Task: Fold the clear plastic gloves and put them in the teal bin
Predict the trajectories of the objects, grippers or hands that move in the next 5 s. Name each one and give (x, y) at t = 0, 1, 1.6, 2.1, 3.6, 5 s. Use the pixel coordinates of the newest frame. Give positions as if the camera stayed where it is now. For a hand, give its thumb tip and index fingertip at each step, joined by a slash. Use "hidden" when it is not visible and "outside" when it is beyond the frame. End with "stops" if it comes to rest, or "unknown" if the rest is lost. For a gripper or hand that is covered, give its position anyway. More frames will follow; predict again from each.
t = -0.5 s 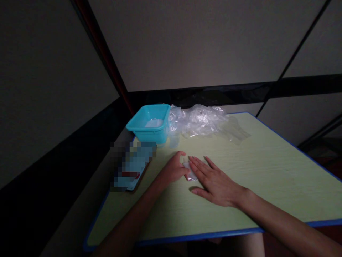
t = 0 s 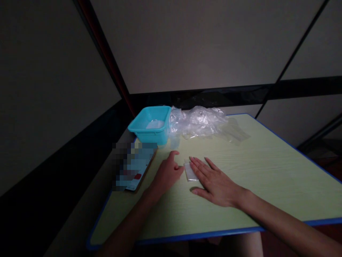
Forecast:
left hand: (182, 168)/(181, 155) (188, 186)/(191, 170) (189, 190)/(197, 169) (190, 192)/(198, 174) (192, 193)/(197, 171) (185, 170)/(183, 179)
right hand: (193, 192)/(189, 165) (193, 190)/(190, 161) (193, 192)/(190, 164) (193, 192)/(190, 164) (204, 177)/(197, 174) (195, 173)/(191, 167)

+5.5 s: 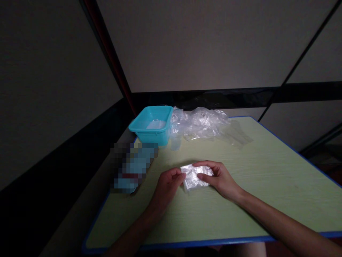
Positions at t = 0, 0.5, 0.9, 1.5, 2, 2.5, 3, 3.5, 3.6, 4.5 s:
folded clear plastic glove: (195, 177) (196, 177) (195, 179) (195, 178) (194, 182) (196, 180) (194, 171) (195, 170) (196, 168) (192, 177)
left hand: (186, 174)/(184, 183) (187, 175)/(185, 160) (190, 181)/(192, 173) (190, 182)/(189, 166) (190, 182)/(187, 163) (188, 178)/(185, 182) (187, 178)/(184, 182) (187, 177)/(185, 182) (187, 177)/(184, 182) (184, 168)/(180, 181)
right hand: (197, 177)/(193, 167) (197, 176)/(193, 163) (196, 182)/(192, 169) (196, 181)/(190, 163) (197, 186)/(190, 163) (198, 179)/(194, 157) (200, 177)/(196, 159) (199, 176)/(195, 163) (200, 174)/(195, 161) (196, 181)/(191, 171)

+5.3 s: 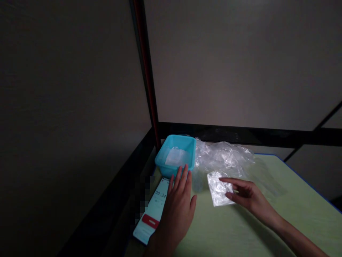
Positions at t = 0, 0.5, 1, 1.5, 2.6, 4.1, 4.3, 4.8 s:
folded clear plastic glove: (220, 188) (202, 147) (182, 149) (176, 160) (176, 159) (174, 158) (174, 161) (175, 158)
left hand: (190, 194)/(193, 172) (189, 199)/(191, 178) (187, 202)/(192, 182) (187, 203)/(193, 183) (187, 204)/(194, 182) (188, 207)/(195, 182) stops
right hand: (225, 193)/(218, 181) (206, 149)/(203, 142) (186, 144)/(178, 136) (183, 155)/(173, 155) (181, 155)/(173, 147) (181, 162)/(171, 165) (181, 166)/(169, 159) (179, 171)/(175, 167)

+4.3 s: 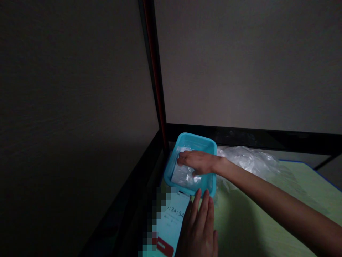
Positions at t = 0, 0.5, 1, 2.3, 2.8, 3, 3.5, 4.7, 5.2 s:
folded clear plastic glove: (185, 169) (186, 165) (186, 163) (183, 164) (183, 165) (183, 164) (188, 166) (190, 160) (190, 160)
left hand: (204, 229)/(214, 200) (204, 230)/(213, 200) (205, 226)/(213, 197) (202, 220)/(210, 189) (202, 220)/(210, 189) (202, 217)/(209, 189) (205, 217)/(209, 186) (241, 254)/(251, 237) (239, 246)/(255, 246)
right hand: (193, 176)/(179, 166) (191, 181)/(186, 176) (192, 184)/(186, 181) (188, 180)/(186, 174) (190, 184)/(189, 180) (190, 182)/(189, 179) (191, 161)/(185, 163) (274, 207)/(263, 201) (291, 205)/(285, 196)

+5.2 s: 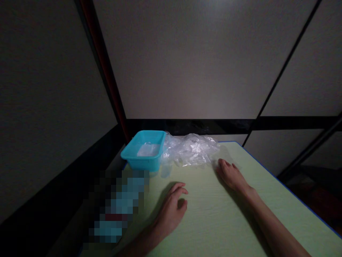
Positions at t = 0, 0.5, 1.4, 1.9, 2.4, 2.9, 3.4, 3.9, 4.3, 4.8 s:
clear plastic glove: (223, 157) (207, 193) (210, 213) (213, 222) (219, 237) (218, 231) (218, 236) (218, 234) (216, 231) (206, 226)
left hand: (180, 202)/(189, 197) (183, 200)/(190, 198) (198, 221)/(207, 213) (201, 238)/(212, 217) outside/(214, 238) (197, 227)/(196, 197) (197, 230)/(197, 196) (198, 228)/(198, 196) (196, 226)/(196, 196) (179, 196)/(179, 199)
right hand: (219, 169)/(217, 164) (198, 193)/(191, 190) (197, 193)/(190, 192) (203, 184)/(196, 181) (205, 179)/(200, 175) (200, 206)/(189, 191) (202, 204)/(192, 188) (209, 184)/(202, 172) (207, 180)/(205, 167) (208, 178)/(209, 172)

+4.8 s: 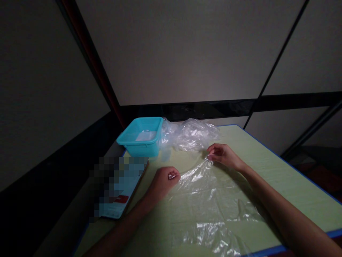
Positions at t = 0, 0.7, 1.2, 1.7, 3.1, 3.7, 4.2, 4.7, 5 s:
clear plastic glove: (207, 201) (206, 194) (202, 189) (199, 187) (198, 186) (199, 185) (197, 182) (196, 183) (194, 179)
left hand: (179, 177)/(179, 179) (177, 169)/(176, 173) (175, 167)/(174, 169) (170, 164)/(170, 168) (170, 162)/(169, 165) (167, 161)/(168, 165) (168, 165)/(167, 167) (169, 164)/(169, 164) (166, 161)/(166, 161)
right hand: (208, 158)/(209, 153) (214, 151)/(216, 145) (215, 148)/(217, 141) (213, 147)/(213, 147) (216, 144)/(219, 142) (217, 143)/(215, 142) (216, 147)/(217, 143) (219, 144)/(220, 144) (224, 150)/(225, 150)

